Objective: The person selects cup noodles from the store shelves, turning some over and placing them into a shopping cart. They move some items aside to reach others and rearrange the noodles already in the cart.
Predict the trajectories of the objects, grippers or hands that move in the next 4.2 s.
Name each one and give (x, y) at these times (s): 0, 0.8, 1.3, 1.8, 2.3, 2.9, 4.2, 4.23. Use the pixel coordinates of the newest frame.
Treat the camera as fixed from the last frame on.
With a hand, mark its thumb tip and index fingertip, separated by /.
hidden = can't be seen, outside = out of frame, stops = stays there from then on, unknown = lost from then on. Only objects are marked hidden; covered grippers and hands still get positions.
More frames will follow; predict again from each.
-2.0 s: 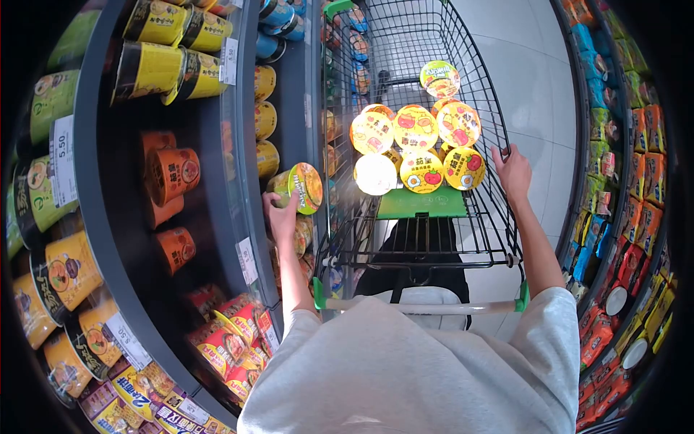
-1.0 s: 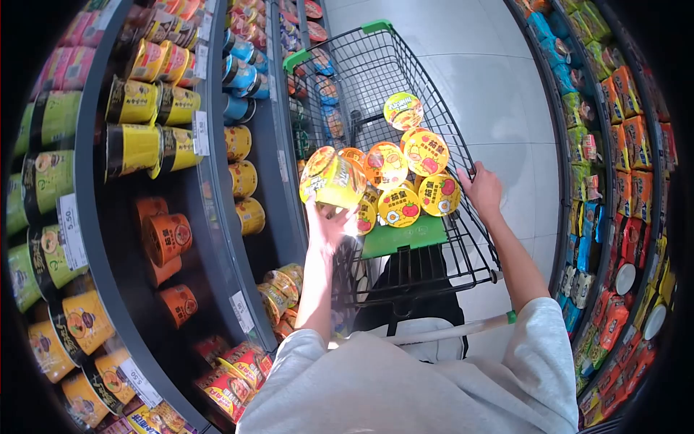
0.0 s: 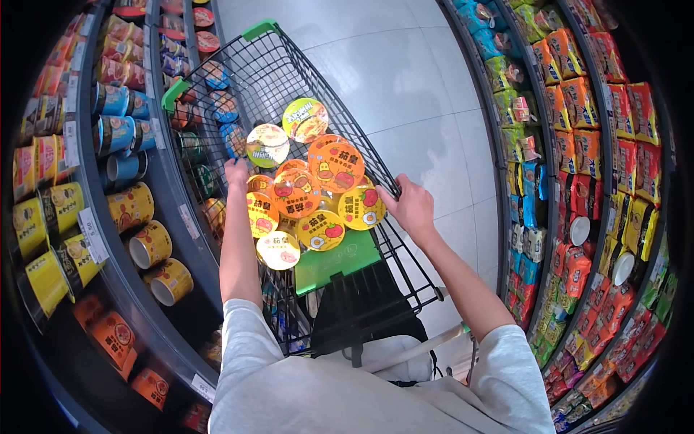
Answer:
black wire shopping cart with green trim: (314, 206) (308, 210) (304, 223) (309, 237) (320, 280) (317, 243) (309, 238) (308, 236)
lime-green noodle cup: hidden hidden (233, 337) (233, 337) (233, 337) (231, 334) (250, 237) (249, 231)
left hand: (241, 158)/(235, 159) (261, 156)/(251, 142) (278, 206)/(269, 186) (320, 355)/(305, 346) (331, 365)/(317, 365) (229, 362)/(234, 353) (241, 270)/(243, 267) (240, 263)/(242, 260)
right hand: (379, 190)/(398, 189) (381, 189)/(399, 188) (378, 191)/(396, 190) (379, 188)/(394, 183) (382, 202)/(397, 183) (394, 218)/(404, 202) (396, 217)/(407, 208) (396, 217)/(407, 209)

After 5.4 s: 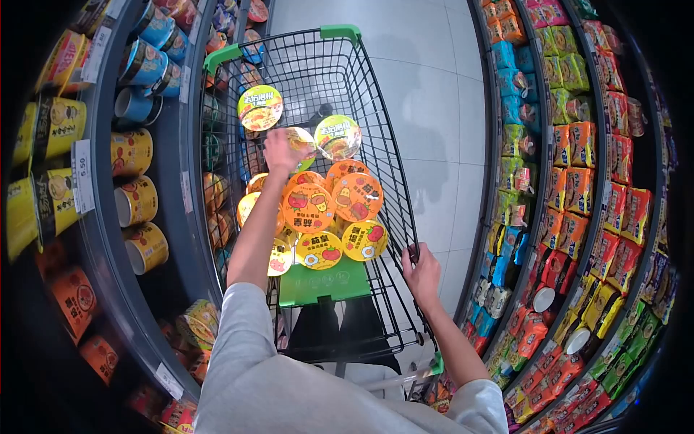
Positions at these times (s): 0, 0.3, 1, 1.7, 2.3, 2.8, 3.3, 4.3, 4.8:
black wire shopping cart with green trim: (314, 212) (313, 213) (312, 217) (314, 236) (313, 252) (316, 255) (317, 252) (315, 211) (320, 205)
lime-green noodle cup: (297, 148) (296, 146) (263, 146) stops
lime-green noodle cup: (200, 323) (200, 323) (200, 323) (200, 323) (199, 314) (209, 327) (197, 313) (304, 98) (327, 90)
left hand: (305, 150)/(284, 132) (311, 166)/(278, 140) (284, 153)/(249, 144) (290, 227)/(281, 213) (206, 327)/(197, 326) (205, 329)/(200, 344) (223, 331)/(190, 329) (300, 103)/(295, 114) (307, 106)/(294, 102)

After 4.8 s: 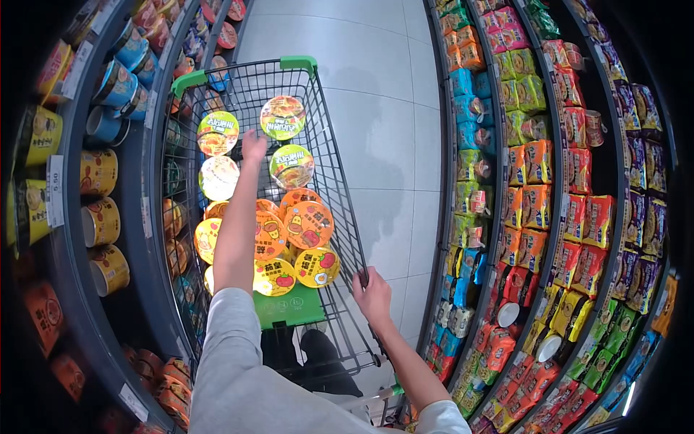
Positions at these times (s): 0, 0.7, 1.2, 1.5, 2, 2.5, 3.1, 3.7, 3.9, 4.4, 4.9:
black wire shopping cart with green trim: (271, 233) (269, 238) (269, 267) (277, 302) (287, 331) (286, 347) (283, 376) (287, 402) (287, 398) (278, 404) (271, 406)
left hand: (263, 136)/(252, 131) (272, 178)/(271, 165) (264, 339)/(259, 324) (276, 386)/(270, 381) (283, 397)/(277, 391) (287, 403)/(279, 398) (286, 422)/(266, 413) outside/(264, 430) outside/(265, 433) outside outside
right hand: (356, 275)/(363, 277) (357, 277)/(364, 277) (355, 278)/(365, 273) (355, 284)/(375, 263) (361, 305)/(371, 280) (358, 320)/(378, 291) (374, 356)/(387, 342) (379, 391)/(382, 386) (379, 386)/(382, 381) (372, 393)/(376, 389) (367, 391)/(372, 388)

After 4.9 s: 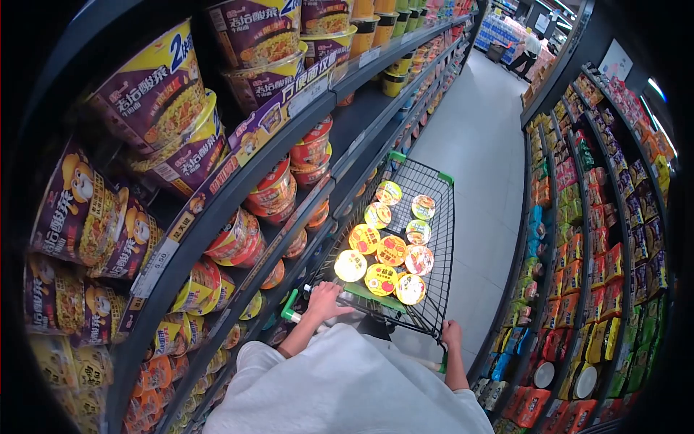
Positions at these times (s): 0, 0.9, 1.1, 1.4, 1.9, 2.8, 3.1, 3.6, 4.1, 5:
black wire shopping cart with green trim: (387, 258) (391, 258) (391, 258) (394, 256) (394, 251) (402, 253) stops
left hand: (352, 310)/(340, 292) (353, 310)/(342, 292) (354, 308)/(343, 291) (356, 305)/(345, 290) (360, 299)/(349, 280) (374, 302)/(368, 285) (372, 301)/(366, 285) (372, 298)/(365, 283) (372, 301)/(364, 285) (411, 35)/(426, 3)
right hand: (444, 320)/(445, 327) (438, 317)/(445, 323) (440, 316)/(447, 321) (442, 314)/(448, 319) (447, 305)/(452, 311) (444, 298)/(449, 297) stops

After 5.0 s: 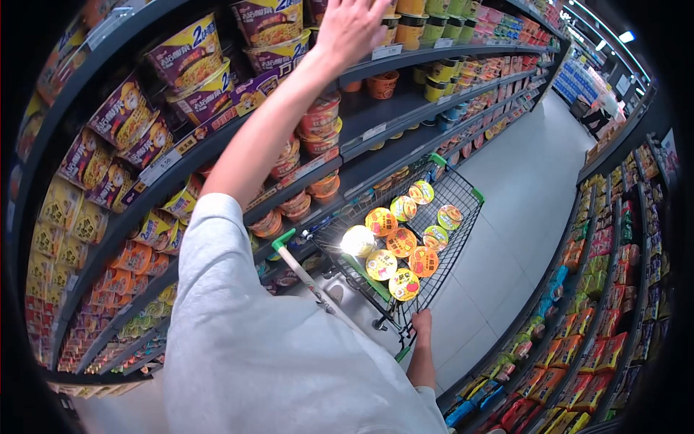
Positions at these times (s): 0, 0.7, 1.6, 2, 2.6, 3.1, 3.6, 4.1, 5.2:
purple and yellow noodle bowl: hidden outside outside outside outside (364, 1) (399, 202) (375, 294) (387, 287)
left hand: (380, 24)/outside (357, 14)/outside (340, 2)/(351, 19) outside/(347, 4) outside/(361, 0) (390, 8)/(395, 10) (384, 217)/(388, 209) (355, 284)/(360, 288) (365, 263)/(361, 273)
right hand: (415, 313)/(420, 313) (413, 313)/(419, 312) (412, 313)/(419, 312) (412, 313)/(420, 312) (413, 315)/(420, 312) (412, 314)/(419, 313) (422, 304)/(435, 303) (409, 282)/(398, 275) (408, 289)/(396, 279)

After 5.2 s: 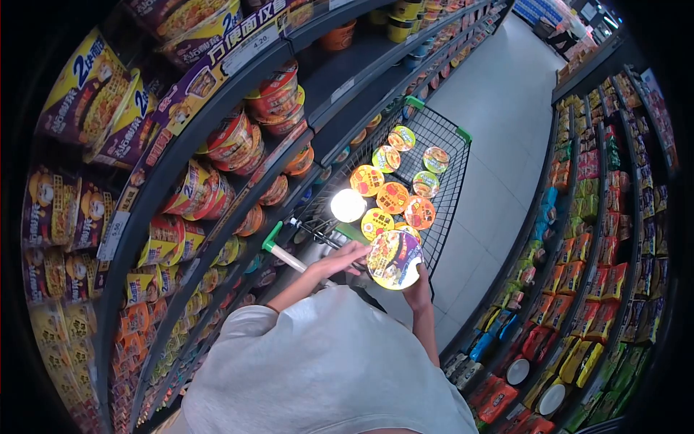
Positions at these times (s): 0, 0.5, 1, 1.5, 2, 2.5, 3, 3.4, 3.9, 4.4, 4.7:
purple and yellow noodle bowl: (395, 258) (393, 248) (389, 233) (390, 237) (388, 243) (388, 244) (384, 249) (382, 250) (379, 241) (389, 211) (422, 170)
left hand: (369, 247)/(366, 253) (369, 241)/(363, 247) (380, 241)/(370, 248) (381, 242)/(363, 243) (381, 254)/(362, 247) (382, 259)/(358, 248) (381, 265)/(357, 253) (380, 266)/(357, 251) (379, 257)/(353, 249) (380, 208)/(362, 201) (416, 170)/(402, 162)
right hand: (421, 263)/(404, 251) (417, 255)/(400, 248) (394, 264)/(397, 265) (409, 260)/(408, 266) (408, 262)/(406, 268) (403, 262)/(401, 271) (397, 268)/(396, 275) (390, 274)/(394, 279) (388, 274)/(395, 278) (393, 266)/(401, 269) (396, 264)/(404, 265)

